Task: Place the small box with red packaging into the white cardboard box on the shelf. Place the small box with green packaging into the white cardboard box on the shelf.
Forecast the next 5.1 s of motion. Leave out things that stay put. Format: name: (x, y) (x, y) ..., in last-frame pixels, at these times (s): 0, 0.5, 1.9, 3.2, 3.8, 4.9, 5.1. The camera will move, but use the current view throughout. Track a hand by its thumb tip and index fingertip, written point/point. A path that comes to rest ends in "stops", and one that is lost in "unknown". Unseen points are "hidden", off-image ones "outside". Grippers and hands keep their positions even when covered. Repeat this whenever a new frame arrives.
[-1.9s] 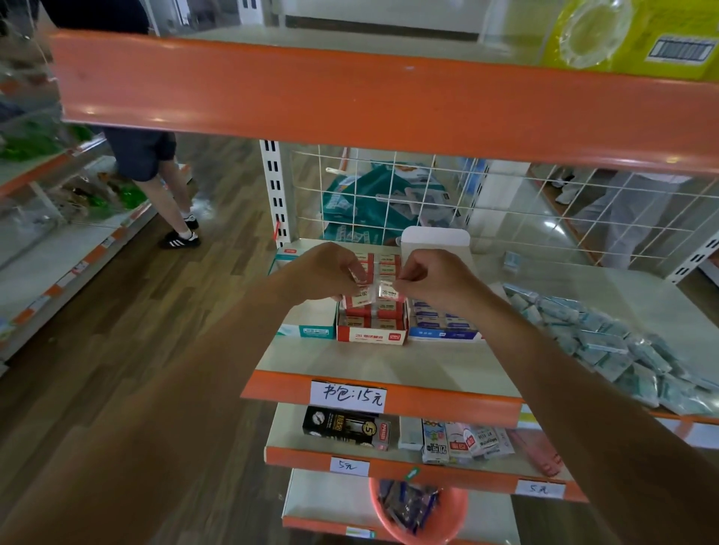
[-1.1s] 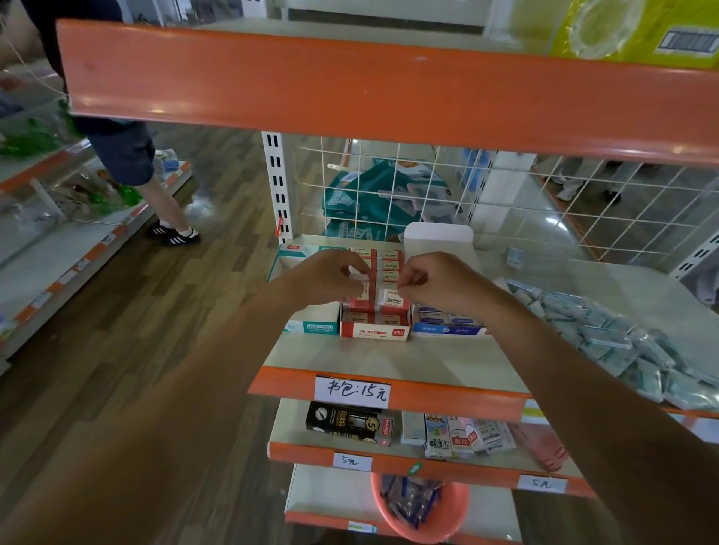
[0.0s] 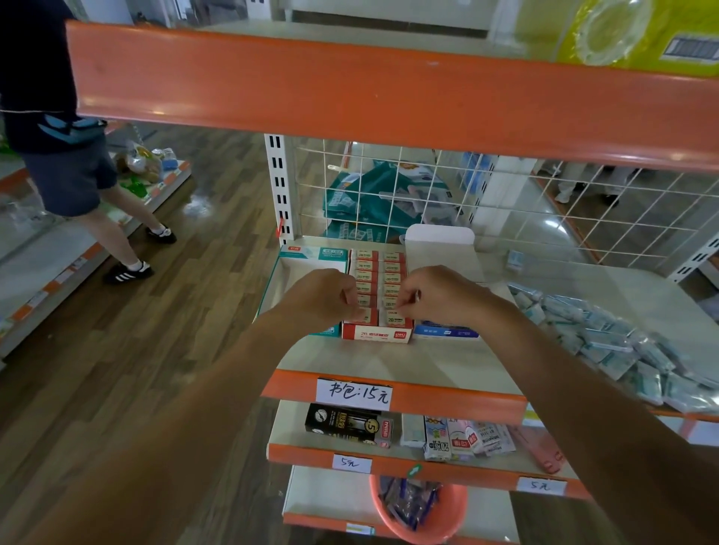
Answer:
small green-and-white wrapped eraser: hidden hidden hidden hidden (562, 330) (477, 291) (449, 281)
small green-and-white wrapped eraser: hidden hidden hidden hidden (602, 337) (522, 294) (498, 288)
left hand: (362, 310)/(354, 308) (362, 315)/(360, 306) (358, 330)/(353, 316) (581, 347)/(567, 326) (564, 334)/(554, 309) (483, 292)/(471, 269) (455, 285)/(448, 258)
right hand: (397, 311)/(393, 307) (391, 320)/(394, 311) (395, 329)/(404, 313) (612, 365)/(608, 347) (596, 338)/(597, 314) (514, 305)/(539, 300) (489, 299)/(500, 280)

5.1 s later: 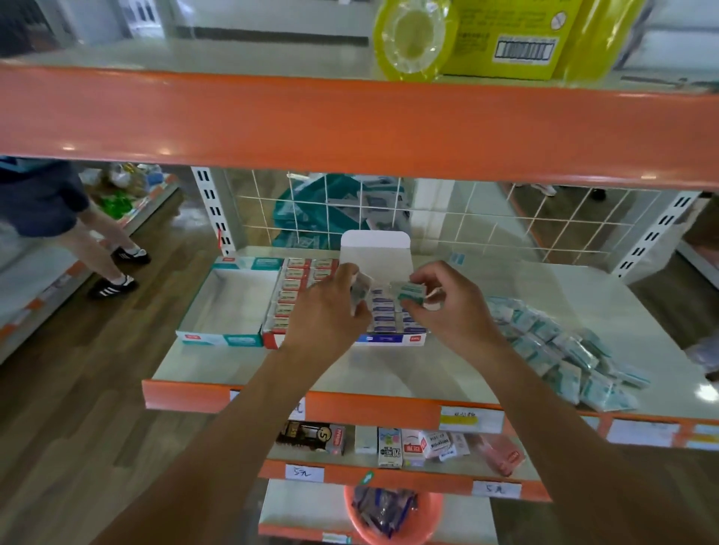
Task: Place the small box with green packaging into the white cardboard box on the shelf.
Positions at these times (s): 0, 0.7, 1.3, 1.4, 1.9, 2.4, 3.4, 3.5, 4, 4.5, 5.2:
small green-and-white wrapped eraser: (359, 288) (262, 287) (235, 288) (232, 288) (226, 280) (238, 283) (243, 283) (242, 283) (233, 279) stops
small green-and-white wrapped eraser: (410, 292) (317, 281) (286, 281) (281, 282) (256, 275) (260, 278) (258, 279) (256, 278) (250, 278) (251, 283) (261, 286)
left hand: (365, 291)/(358, 264) (277, 291)/(271, 267) (247, 300)/(231, 277) (241, 300)/(230, 276) (213, 283)/(231, 271) (238, 281)/(237, 272) (234, 281)/(238, 271) (234, 281)/(239, 272) (240, 287)/(230, 266) (233, 283)/(238, 265) (215, 267)/(219, 242)
right hand: (403, 304)/(410, 285) (316, 293)/(315, 267) (287, 293)/(286, 269) (282, 291)/(282, 268) (250, 281)/(257, 262) (253, 280)/(260, 263) (253, 281)/(259, 269) (252, 280)/(258, 268) (247, 277)/(251, 267) (251, 283)/(258, 272) (279, 268)/(285, 252)

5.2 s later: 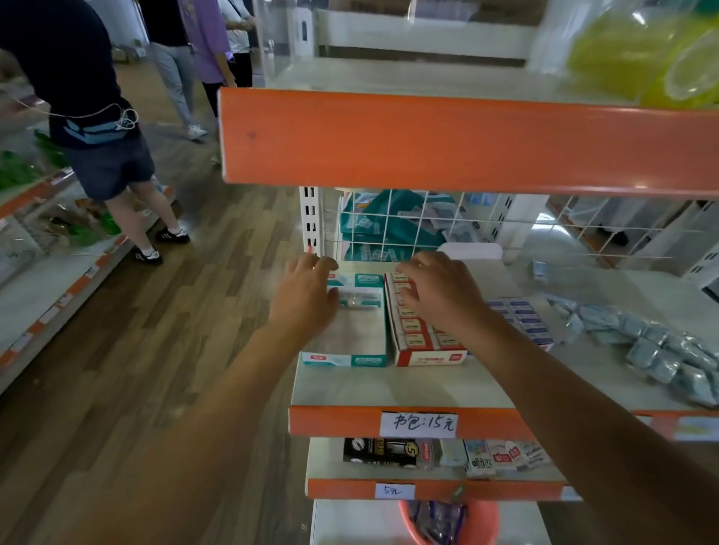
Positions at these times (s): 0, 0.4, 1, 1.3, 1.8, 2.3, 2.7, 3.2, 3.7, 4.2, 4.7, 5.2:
small green-and-white wrapped eraser: hidden hidden hidden hidden hidden hidden (583, 303) (529, 288) (465, 297) (394, 301) (339, 308) (338, 312)
small green-and-white wrapped eraser: hidden hidden hidden hidden hidden (610, 337) (631, 315) (572, 298) (519, 289) (434, 292) (376, 302) (363, 311)
left hand: (336, 285)/(335, 259) (458, 308)/(454, 279) (616, 339)/(594, 295) (583, 334)/(573, 313) (575, 338)/(568, 326) (588, 327)/(582, 304) (585, 312)/(577, 290) (529, 298)/(522, 287) (483, 308)/(471, 279) (402, 310)/(395, 296) (341, 312)/(336, 301) (339, 314)/(336, 310)
right hand: (402, 284)/(400, 267) (496, 318)/(499, 291) (626, 354)/(634, 313) (625, 351)/(630, 312) (616, 347)/(610, 335) (611, 340)/(604, 326) (618, 319)/(619, 286) (574, 313)/(566, 281) (515, 304)/(516, 276) (434, 303)/(437, 289) (374, 305)/(374, 296) (367, 310)/(362, 294)

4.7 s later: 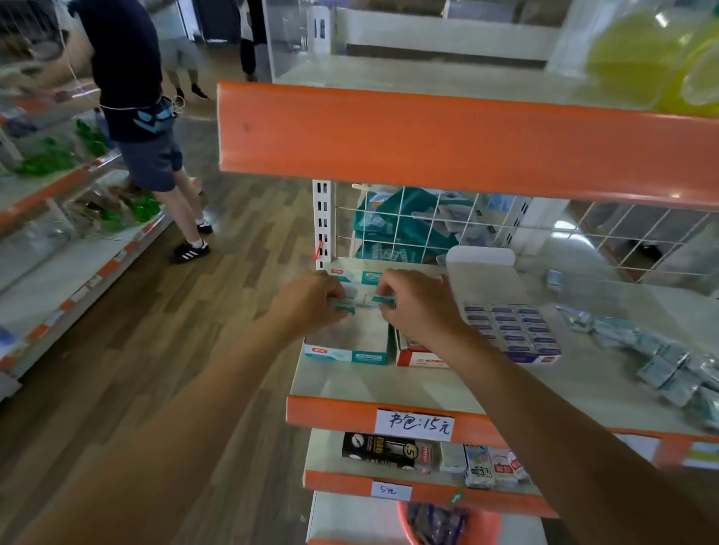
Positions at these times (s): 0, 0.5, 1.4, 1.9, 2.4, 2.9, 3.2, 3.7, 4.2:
small green-and-white wrapped eraser: hidden hidden hidden hidden hidden hidden hidden (667, 371) (658, 350)
small green-and-white wrapped eraser: hidden hidden hidden hidden hidden hidden hidden (681, 397) (697, 358)
left hand: (347, 308)/(343, 297) (345, 310)/(343, 306) (341, 299)/(342, 293) (357, 295)/(352, 279) (498, 304)/(484, 272) (634, 392)/(626, 360) (687, 385)/(669, 360) (672, 380)/(662, 363) (660, 358)/(654, 350)
right hand: (379, 303)/(380, 294) (373, 308)/(369, 292) (373, 301)/(371, 287) (374, 290)/(379, 274) (513, 318)/(522, 278) (685, 384)/(699, 353) (706, 413)/(712, 379) (667, 403)/(685, 386) (711, 365)/(701, 364)

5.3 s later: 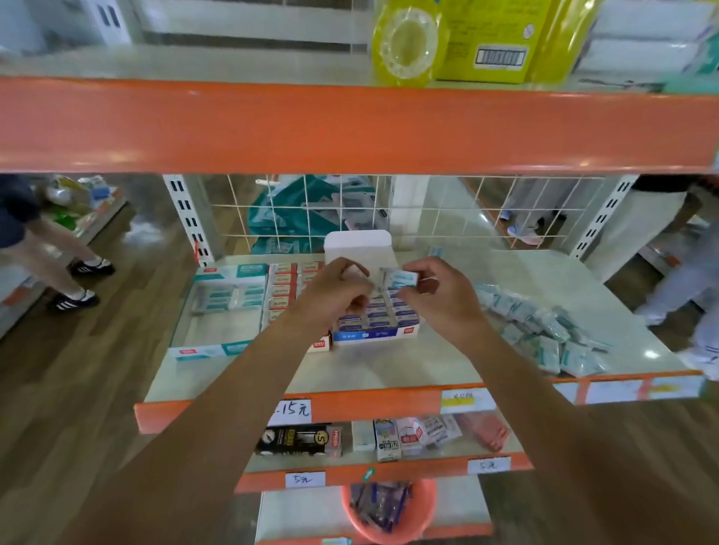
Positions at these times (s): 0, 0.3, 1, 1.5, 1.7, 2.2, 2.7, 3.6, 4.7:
small green-and-white wrapped eraser: (363, 285) (325, 285) (229, 300) (200, 320) (199, 326) (202, 319) (203, 317) hidden (234, 319)
small green-and-white wrapped eraser: (401, 279) (360, 273) (261, 278) (231, 302) (231, 307) (228, 315) (229, 314) hidden (261, 317)
left hand: (374, 288)/(368, 277) (335, 286)/(333, 275) (238, 282)/(250, 276) (214, 298)/(219, 294) (216, 307)/(223, 304) (219, 313)/(224, 303) (217, 316)/(216, 295) (259, 285)/(255, 267) (522, 342)/(516, 321)
right hand: (401, 292)/(403, 272) (365, 283)/(368, 264) (274, 285)/(277, 268) (243, 306)/(250, 285) (241, 310)/(252, 287) (232, 317)/(243, 296) (234, 316)/(243, 295) (264, 295)/(274, 275) (537, 351)/(547, 331)

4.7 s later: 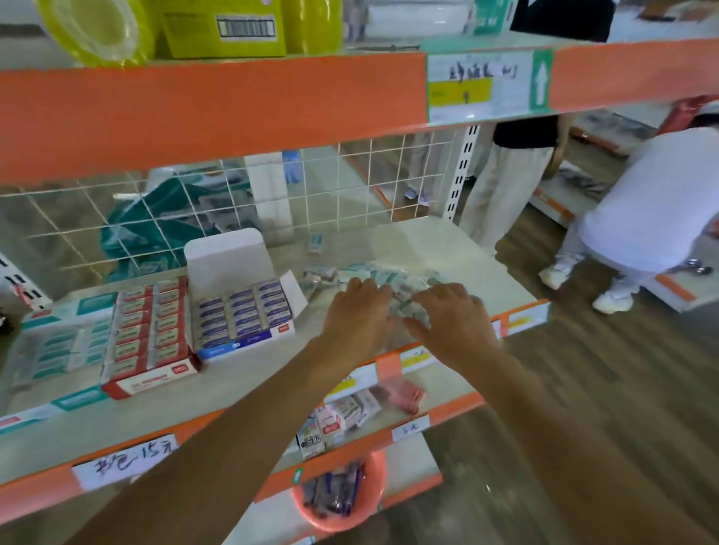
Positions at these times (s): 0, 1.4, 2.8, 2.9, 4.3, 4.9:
small green-and-white wrapped eraser: hidden (318, 286) (25, 373) (16, 380) (29, 385) (22, 392)
small green-and-white wrapped eraser: (415, 311) (357, 284) (83, 349) (63, 360) (67, 373) (62, 378)
left hand: (392, 312)/(385, 292) (331, 310)/(326, 291) (38, 376)/(56, 348) (32, 380)/(46, 356) (38, 375)/(43, 362) (166, 307)/(164, 295)
right hand: (405, 317)/(413, 296) (368, 294)/(361, 274) (106, 352)/(108, 343) (94, 361)/(92, 353) (74, 371)/(75, 355) (204, 307)/(207, 271)

